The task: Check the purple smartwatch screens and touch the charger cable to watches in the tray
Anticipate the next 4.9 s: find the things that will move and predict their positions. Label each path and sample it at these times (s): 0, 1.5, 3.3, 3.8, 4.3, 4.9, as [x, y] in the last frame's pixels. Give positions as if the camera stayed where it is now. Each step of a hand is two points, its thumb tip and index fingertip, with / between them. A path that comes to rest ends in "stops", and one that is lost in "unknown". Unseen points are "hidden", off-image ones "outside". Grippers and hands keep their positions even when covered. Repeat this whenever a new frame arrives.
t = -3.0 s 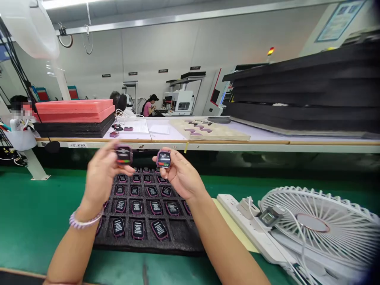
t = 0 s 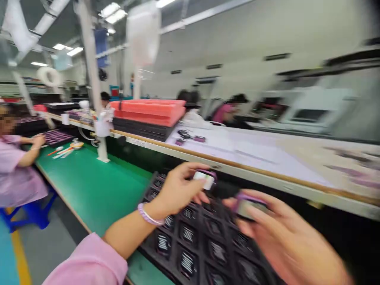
purple smartwatch: [204, 180] [214, 187] hidden [199, 183] [208, 183] [211, 182]
left hand: [214, 185]/[212, 170] [223, 183]/[216, 175] unknown
right hand: [237, 199]/[232, 191] [261, 199]/[241, 192] unknown

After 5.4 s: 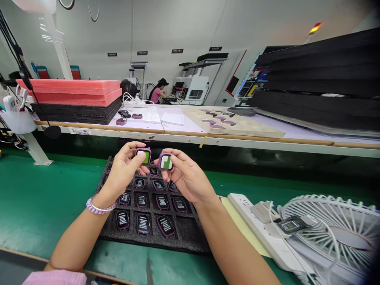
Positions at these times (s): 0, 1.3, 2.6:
right hand: [168, 156]/[163, 152] [166, 160]/[167, 155] [169, 166]/[168, 151]

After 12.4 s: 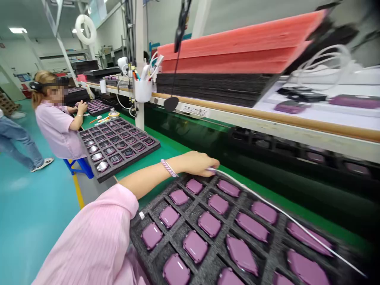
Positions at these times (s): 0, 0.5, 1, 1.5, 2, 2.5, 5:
white charger cable: [285, 215] [309, 231] [339, 252] outside outside [344, 224] [263, 191]
purple smartwatch: hidden [205, 172] [221, 165] [233, 172] [223, 170] hidden hidden
purple smartwatch: outside outside outside outside outside outside [379, 274]
left hand: [212, 173]/[212, 169] [212, 165]/[208, 172] [218, 157]/[212, 164] [231, 165]/[215, 168] [223, 165]/[210, 170] [234, 167]/[231, 171] [238, 177]/[226, 186]

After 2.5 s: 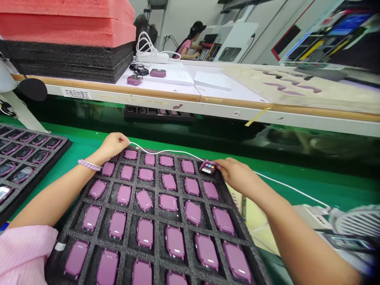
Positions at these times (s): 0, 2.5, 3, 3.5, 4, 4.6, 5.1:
white charger cable: [172, 151] [144, 152] stops
white charger cable: [264, 230] [190, 151] [262, 180] [262, 181] [272, 191] [268, 192] [266, 192]
left hand: [127, 142]/[128, 145] [130, 149]/[128, 159] [129, 148]/[130, 155] [130, 147]/[131, 152] [129, 148]/[129, 154] stops
right hand: [218, 165]/[208, 165] [190, 160]/[187, 164] [193, 163]/[186, 163] [193, 163]/[187, 163] [191, 158]/[187, 157] [162, 156]/[172, 165] [173, 165]/[167, 165]

